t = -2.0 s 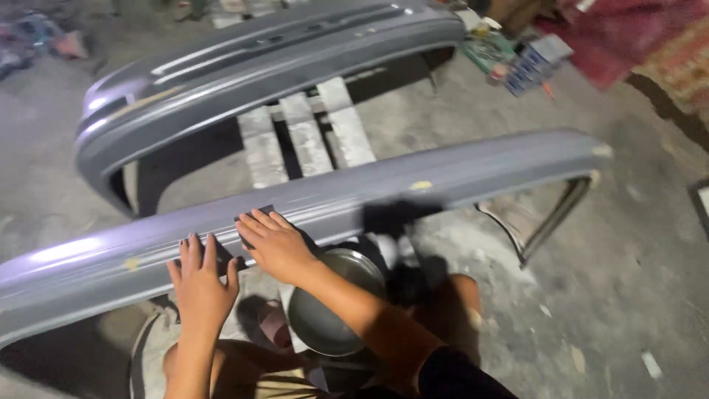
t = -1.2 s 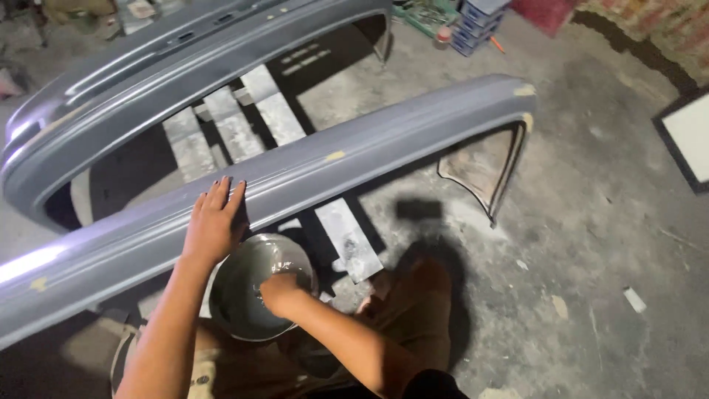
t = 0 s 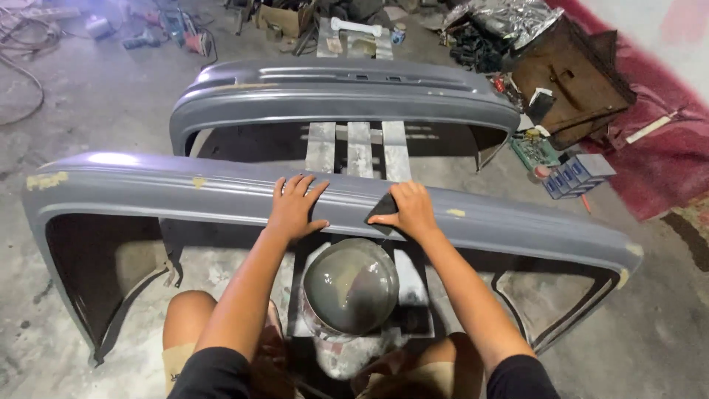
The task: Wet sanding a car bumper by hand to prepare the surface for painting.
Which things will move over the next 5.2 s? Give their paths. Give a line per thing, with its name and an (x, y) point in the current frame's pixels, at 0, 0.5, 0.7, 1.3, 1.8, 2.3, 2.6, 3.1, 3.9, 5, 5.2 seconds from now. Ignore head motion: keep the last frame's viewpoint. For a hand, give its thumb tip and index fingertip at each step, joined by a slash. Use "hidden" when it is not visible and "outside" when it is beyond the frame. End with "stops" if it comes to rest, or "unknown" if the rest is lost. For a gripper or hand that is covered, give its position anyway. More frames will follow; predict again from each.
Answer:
dark sandpaper pad with yellow edge: (384, 213) (389, 217) (344, 218) (365, 221) (378, 227) (366, 232) (364, 232) (371, 232) (375, 231) (388, 238) (343, 229)
left hand: (326, 226)/(326, 184) (320, 223)/(327, 185) (318, 224)/(326, 186) (319, 224)/(326, 185) (318, 226)/(325, 187) stops
right hand: (368, 222)/(390, 198) (369, 226)/(387, 204) (331, 225)/(347, 201) (346, 227)/(365, 208) (361, 231)/(381, 213) (351, 230)/(371, 216) (350, 229)/(372, 216) (355, 226)/(379, 217) (359, 228)/(382, 215) (371, 230)/(395, 220) (331, 226)/(352, 211)

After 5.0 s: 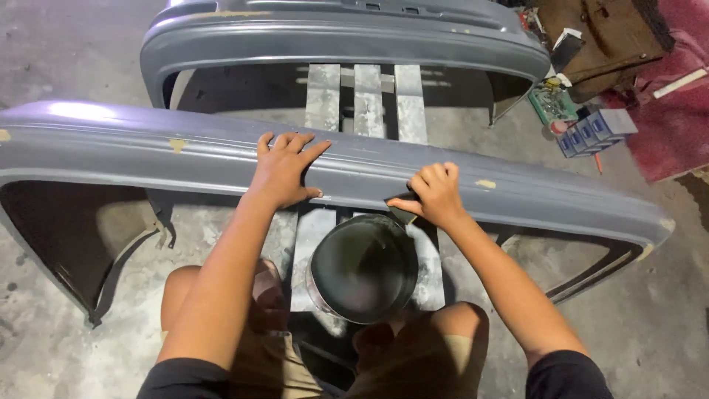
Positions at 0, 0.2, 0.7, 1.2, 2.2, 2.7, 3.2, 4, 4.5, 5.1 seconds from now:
dark sandpaper pad with yellow edge: (405, 207) (354, 196) (355, 197) (363, 197) (380, 196) (383, 195) (369, 180) (389, 191) (381, 189) (384, 194)
right hand: (386, 198)/(414, 187) (340, 193)/(364, 175) (342, 193)/(366, 176) (350, 192)/(375, 179) (362, 192)/(388, 174) (361, 192)/(385, 171) (351, 183)/(373, 157) (369, 189)/(392, 166) (357, 194)/(380, 168) (363, 193)/(387, 170)

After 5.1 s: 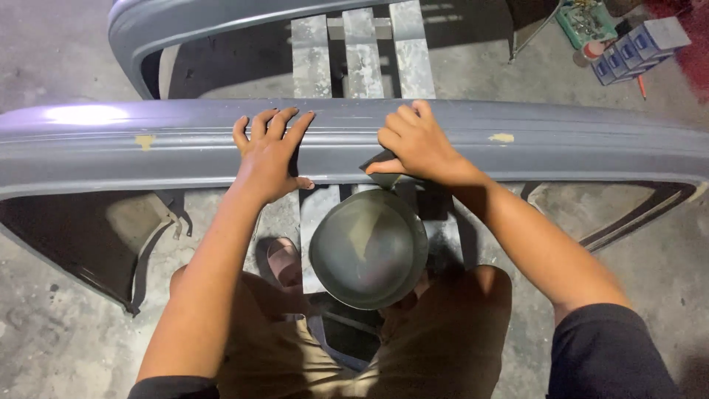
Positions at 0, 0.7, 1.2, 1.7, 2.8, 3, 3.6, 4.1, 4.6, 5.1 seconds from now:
dark sandpaper pad with yellow edge: (383, 168) (343, 160) (426, 195) (378, 260) (363, 260) (362, 255) (392, 154) (386, 156) (388, 164) (397, 163)
left hand: (307, 187)/(308, 113) (308, 187)/(308, 112) (309, 185)/(309, 112) (332, 165)/(323, 114) (330, 145)/(305, 102) (321, 134)/(306, 110) (318, 126)/(304, 109) (310, 124)/(305, 111) (307, 125)/(303, 112) (304, 124)/(302, 114)
right hand: (360, 169)/(385, 139) (322, 158)/(353, 132) (410, 185)/(443, 191) (364, 250)/(386, 246) (360, 266)/(362, 256) (358, 258)/(355, 246) (369, 161)/(398, 131) (361, 172)/(385, 132) (363, 175)/(385, 141) (375, 177)/(397, 142)

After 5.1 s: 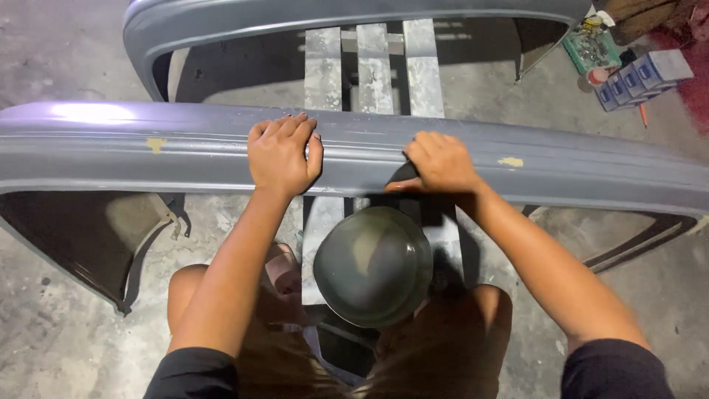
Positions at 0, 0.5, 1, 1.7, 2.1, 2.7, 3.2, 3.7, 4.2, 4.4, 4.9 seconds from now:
dark sandpaper pad with yellow edge: (407, 177) (401, 177) (396, 172) (347, 160) (366, 162) (353, 157) (362, 151) (379, 273) (366, 207) (358, 187) (347, 179)
left hand: (317, 134)/(316, 124) (315, 134)/(317, 125) (313, 134)/(315, 125) (308, 133)/(312, 126) (308, 130)/(312, 124) (307, 130)/(312, 123) (307, 128)/(311, 123) (311, 127)/(314, 121) (362, 238)/(380, 210) (356, 198)/(365, 187) (344, 182)/(355, 167)
right hand: (384, 190)/(408, 156) (376, 186)/(406, 154) (370, 179)/(405, 152) (323, 168)/(357, 132) (344, 170)/(378, 135) (331, 165)/(365, 128) (339, 151)/(373, 114) (371, 278)/(362, 267) (379, 199)/(382, 183) (377, 183)/(377, 164) (379, 174)/(379, 162)

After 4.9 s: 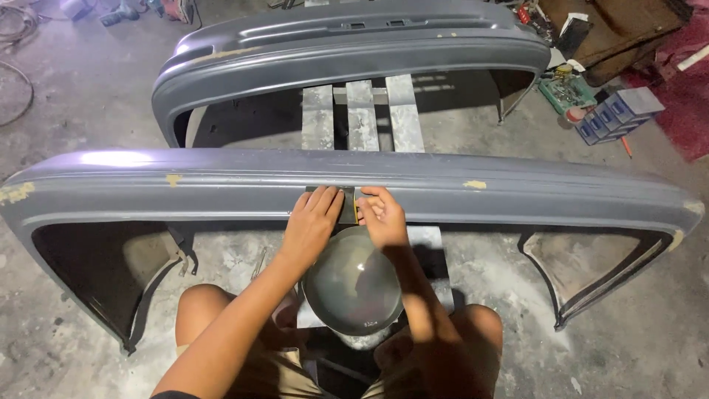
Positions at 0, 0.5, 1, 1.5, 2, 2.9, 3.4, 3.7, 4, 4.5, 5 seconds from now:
dark sandpaper pad with yellow edge: (335, 205) (336, 206) (321, 200) (358, 204) (358, 204) (370, 204) (336, 204) (347, 205) (283, 200) (330, 198) (325, 187)
left hand: (332, 208)/(341, 194) (337, 205)/(346, 193) (323, 203)/(331, 191) (360, 204)/(367, 193) (359, 205)/(366, 194) (372, 203)/(380, 194) (340, 204)/(348, 196) (356, 206)/(360, 195) (287, 203)/(295, 193) (332, 200)/(342, 189) (336, 199)/(337, 175)
right hand: (363, 201)/(363, 191) (384, 194)/(373, 193) (410, 184)/(385, 186) (406, 187)/(383, 189) (408, 189)/(386, 190) (411, 188)/(393, 189) (408, 189)/(396, 189) (410, 188)/(396, 190) (409, 187)/(397, 188) (408, 189)/(398, 190) (414, 188)/(404, 190)

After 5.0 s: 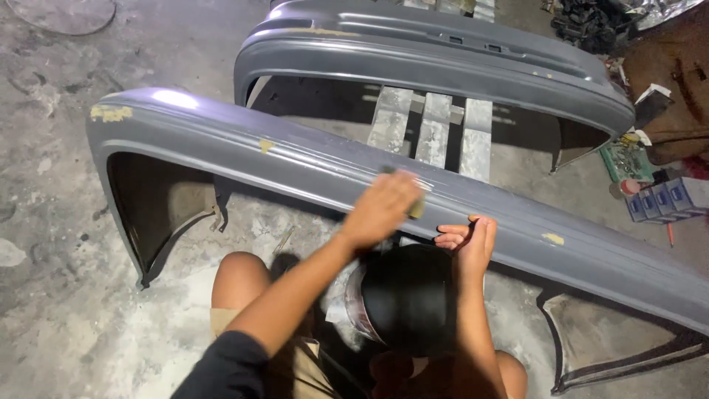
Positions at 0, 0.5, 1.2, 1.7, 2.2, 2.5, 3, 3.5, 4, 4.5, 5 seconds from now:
dark sandpaper pad with yellow edge: (401, 193) (344, 168) (332, 167) (326, 165) (332, 166) (401, 187) (352, 161) (344, 172) (410, 199) (418, 196) (333, 176)
left hand: (407, 207)/(419, 184) (358, 188)/(367, 161) (351, 188)/(362, 165) (345, 185)/(354, 161) (347, 183)/(358, 160) (406, 205)/(417, 183) (372, 178)/(378, 156) (357, 191)/(371, 167) (409, 215)/(431, 197) (421, 212)/(438, 192) (352, 200)/(362, 171)

